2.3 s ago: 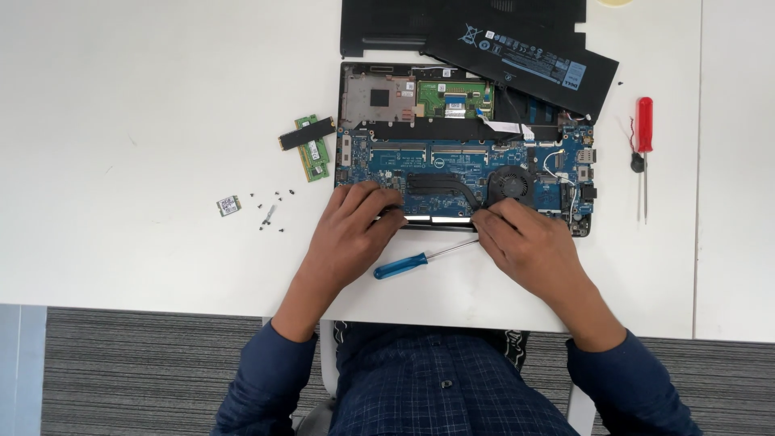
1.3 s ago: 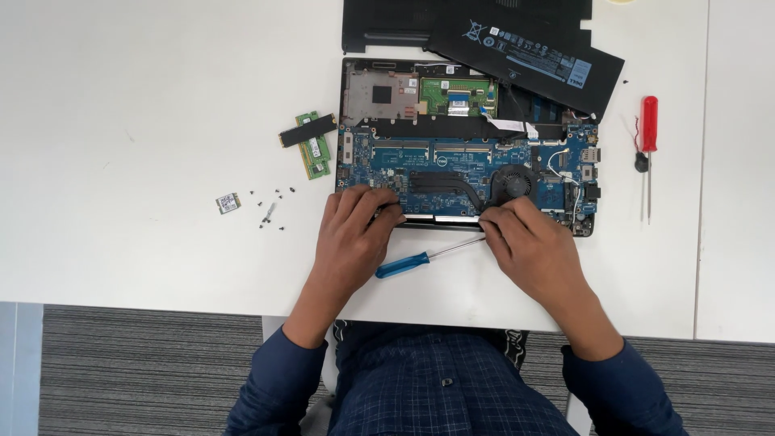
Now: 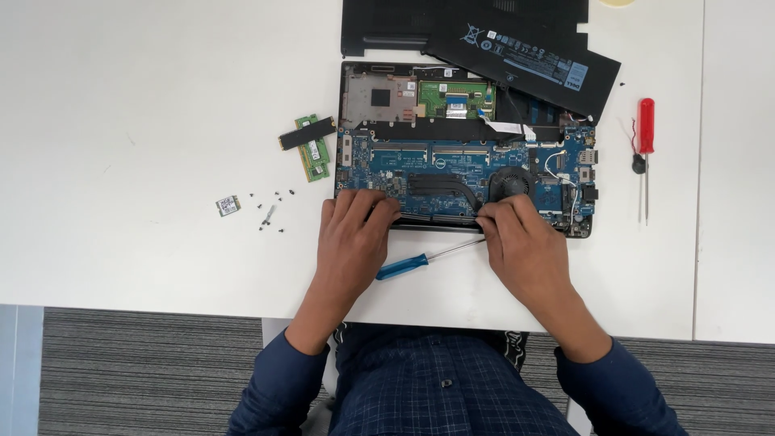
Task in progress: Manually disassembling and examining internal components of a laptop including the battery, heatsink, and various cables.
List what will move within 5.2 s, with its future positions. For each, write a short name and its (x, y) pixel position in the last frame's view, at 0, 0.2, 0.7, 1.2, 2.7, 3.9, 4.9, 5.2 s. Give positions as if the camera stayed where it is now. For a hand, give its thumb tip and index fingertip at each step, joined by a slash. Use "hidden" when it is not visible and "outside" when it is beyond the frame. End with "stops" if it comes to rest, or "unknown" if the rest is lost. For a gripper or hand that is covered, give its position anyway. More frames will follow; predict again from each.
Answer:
long silver metal bracket: (434, 218) (433, 218) (439, 225) (436, 203) (433, 219) (479, 220) (431, 214) (432, 212)
left hand: (396, 215)/(395, 208) (394, 213)/(393, 208) (395, 226)/(403, 219) (446, 240)/(442, 238) (381, 213)/(377, 204) (446, 239)/(447, 229) (393, 213)/(390, 206) (391, 211)/(386, 202)
right hand: (479, 220)/(486, 216) (479, 219)/(484, 215) (473, 226)/(476, 217) (451, 248)/(456, 218) (475, 227)/(474, 208) (460, 242)/(461, 239) (468, 222)/(465, 206) (480, 223)/(477, 210)

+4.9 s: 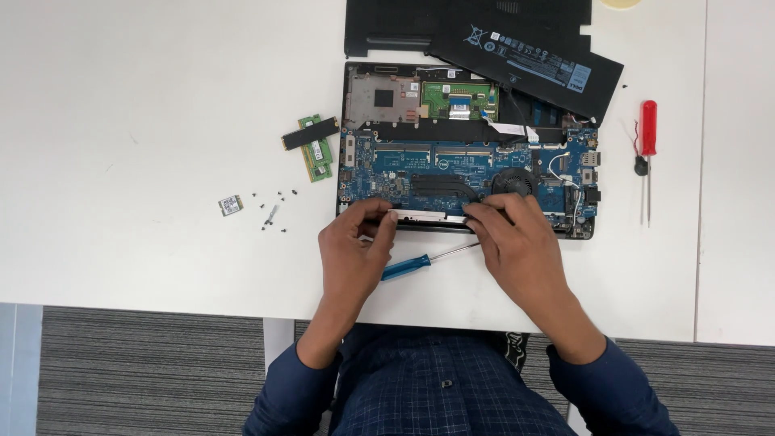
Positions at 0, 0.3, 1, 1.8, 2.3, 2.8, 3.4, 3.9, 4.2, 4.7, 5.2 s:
long silver metal bracket: (434, 217) (435, 216) (434, 216) (438, 219) (440, 222) (451, 200) (437, 224) stops
left hand: (396, 216)/(393, 209) (394, 214)/(389, 205) (387, 216)/(384, 208) (387, 221)/(386, 216) (391, 230)/(385, 227) (455, 261)/(453, 261) (401, 220)/(395, 204) (394, 224)/(385, 216) (391, 225)/(386, 220) (390, 225)/(387, 219) (384, 219)/(380, 218)
right hand: (471, 226)/(468, 209) (483, 226)/(479, 214) (488, 228)/(475, 214) (496, 224)/(499, 214) (490, 224)/(492, 218) (467, 249)/(473, 217) (484, 231)/(472, 225) (491, 230)/(484, 216) (487, 235)/(484, 222) (490, 229)/(488, 218) (477, 233)/(479, 218)

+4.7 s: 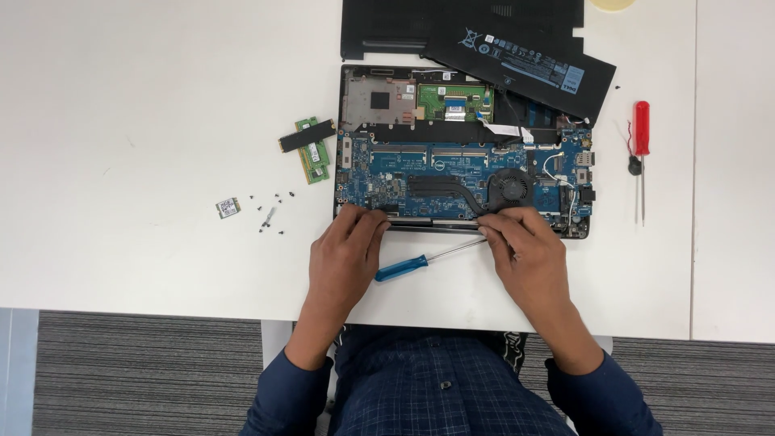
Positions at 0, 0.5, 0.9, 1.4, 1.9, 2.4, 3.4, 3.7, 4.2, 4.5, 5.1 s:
long silver metal bracket: (431, 222) (429, 221) (531, 207) (453, 219) (436, 219) (436, 219) (433, 220) (434, 221) (436, 225) (445, 227) (519, 190)
left hand: (385, 226)/(382, 220) (380, 220)/(376, 219) (418, 229)/(402, 203) (399, 224)/(402, 213) (384, 219)/(387, 207) (386, 223)/(391, 210) (393, 222)/(390, 214) (391, 221)/(388, 216) (390, 223)/(391, 219) (394, 203)/(398, 200) (427, 226)/(457, 136)
right hand: (485, 229)/(484, 218) (473, 233)/(475, 218) (472, 231)/(479, 226) (515, 212)/(533, 186) (487, 224)/(485, 213) (487, 225)/(480, 213) (485, 227)/(477, 216) (482, 225)/(476, 215) (482, 229)/(482, 216) (488, 229)/(491, 216) (551, 213)/(547, 199)

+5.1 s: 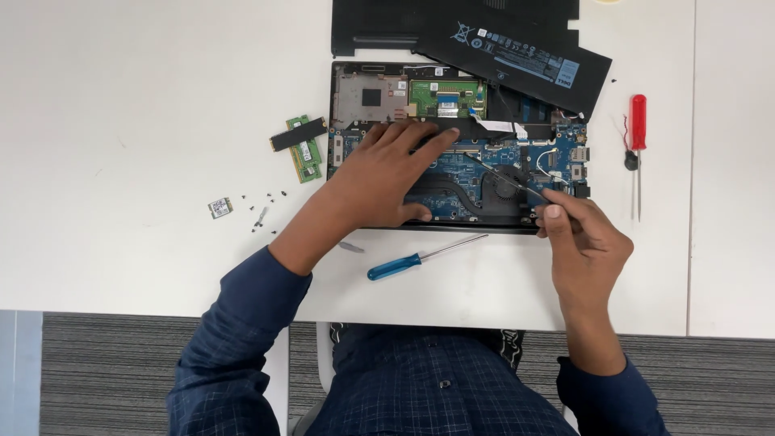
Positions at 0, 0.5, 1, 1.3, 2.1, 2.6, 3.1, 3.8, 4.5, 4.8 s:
long silver metal bracket: (518, 183) (528, 183) (586, 170) (584, 174) (616, 150) (572, 151) (561, 156) (566, 153) (461, 202) (447, 210)
blue motherboard with fan: (460, 176) (460, 174) (460, 173) (461, 173) (477, 161) (465, 155) (462, 162) stops
left hand: (426, 220)/(455, 128) (425, 218)/(475, 134) (430, 218)/(465, 121) (430, 219)/(466, 127) (448, 217)/(475, 110) (443, 209)/(472, 114) (396, 216)/(411, 130) (369, 208)/(358, 142) (338, 203)/(335, 187) (358, 212)/(355, 196)
right hand: (550, 206)/(546, 191) (563, 208)/(560, 194) (635, 195)/(632, 189) (618, 191)/(607, 185) (661, 171)/(648, 170) (614, 166)/(606, 161) (601, 167)/(593, 164) (601, 169)/(597, 165) (494, 207)/(491, 195) (483, 213)/(488, 204)

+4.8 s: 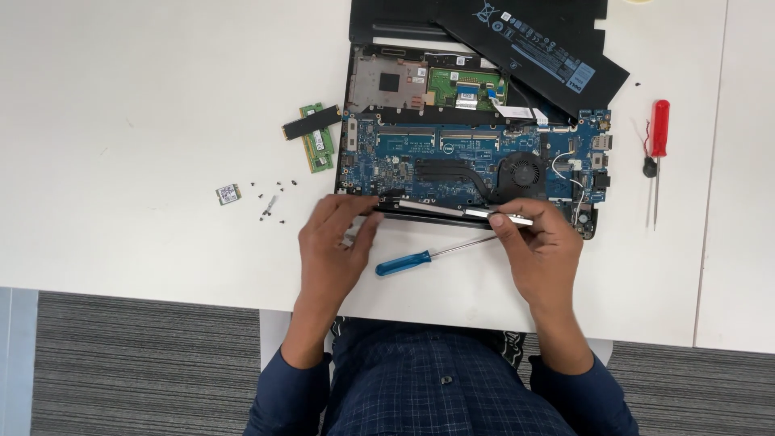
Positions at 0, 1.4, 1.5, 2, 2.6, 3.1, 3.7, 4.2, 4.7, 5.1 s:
long silver metal bracket: (461, 212) (437, 207) (438, 208) (437, 205) (476, 231) (485, 198) (424, 213) (436, 211) (439, 212) (446, 213)
left hand: (371, 211)/(370, 194) (382, 209)/(379, 195) (382, 207)/(381, 198) (383, 208)/(380, 194) (418, 231)/(418, 227) (432, 240)/(430, 232) (383, 214)/(378, 201) (378, 214)/(376, 200) (384, 216)/(379, 205) (389, 215)/(386, 206)
right hand: (498, 217)/(504, 207) (485, 212)/(482, 202) (484, 212)/(483, 202) (486, 211)/(488, 204) (479, 235)/(485, 223) (490, 223)/(495, 204) (457, 220)/(450, 210) (487, 225)/(486, 210) (492, 224)/(494, 210) (503, 222)/(501, 211)

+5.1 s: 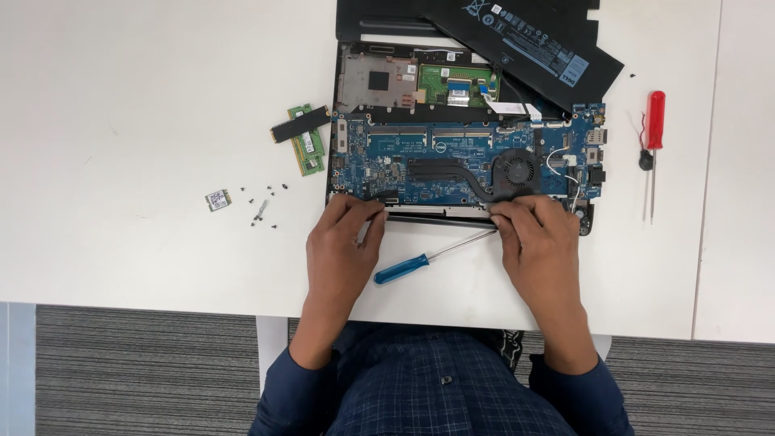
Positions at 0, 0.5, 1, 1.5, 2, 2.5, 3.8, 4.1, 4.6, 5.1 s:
long silver metal bracket: (438, 211) (444, 210) (456, 215) (656, 153) (632, 161) (640, 158) (670, 162) stops
blue motherboard with fan: (467, 161) (467, 161) (467, 161) (467, 161) (467, 161) (467, 161) (467, 161) (464, 176) (465, 177) (474, 176)
black laptop battery: (527, 45) (527, 45) (527, 45) (527, 45) (527, 45) (527, 45) (527, 45) (527, 45) (509, 69) (509, 77)
left hand: (382, 214)/(379, 206) (379, 213)/(376, 205) (327, 207)/(324, 194) (337, 212)/(327, 187) (397, 247)/(402, 162) (392, 249)/(394, 156) (301, 182)/(309, 155) (322, 189)/(325, 170) (324, 177)/(322, 164) (324, 179)/(324, 168)
right hand: (496, 219)/(494, 208) (504, 219)/(505, 207) (506, 219)/(506, 209) (676, 229)/(682, 212) (622, 216)/(636, 213) (657, 211)/(666, 210) (606, 188)/(613, 174) (595, 190)/(600, 173) (600, 190)/(597, 179) (611, 187)/(609, 176)

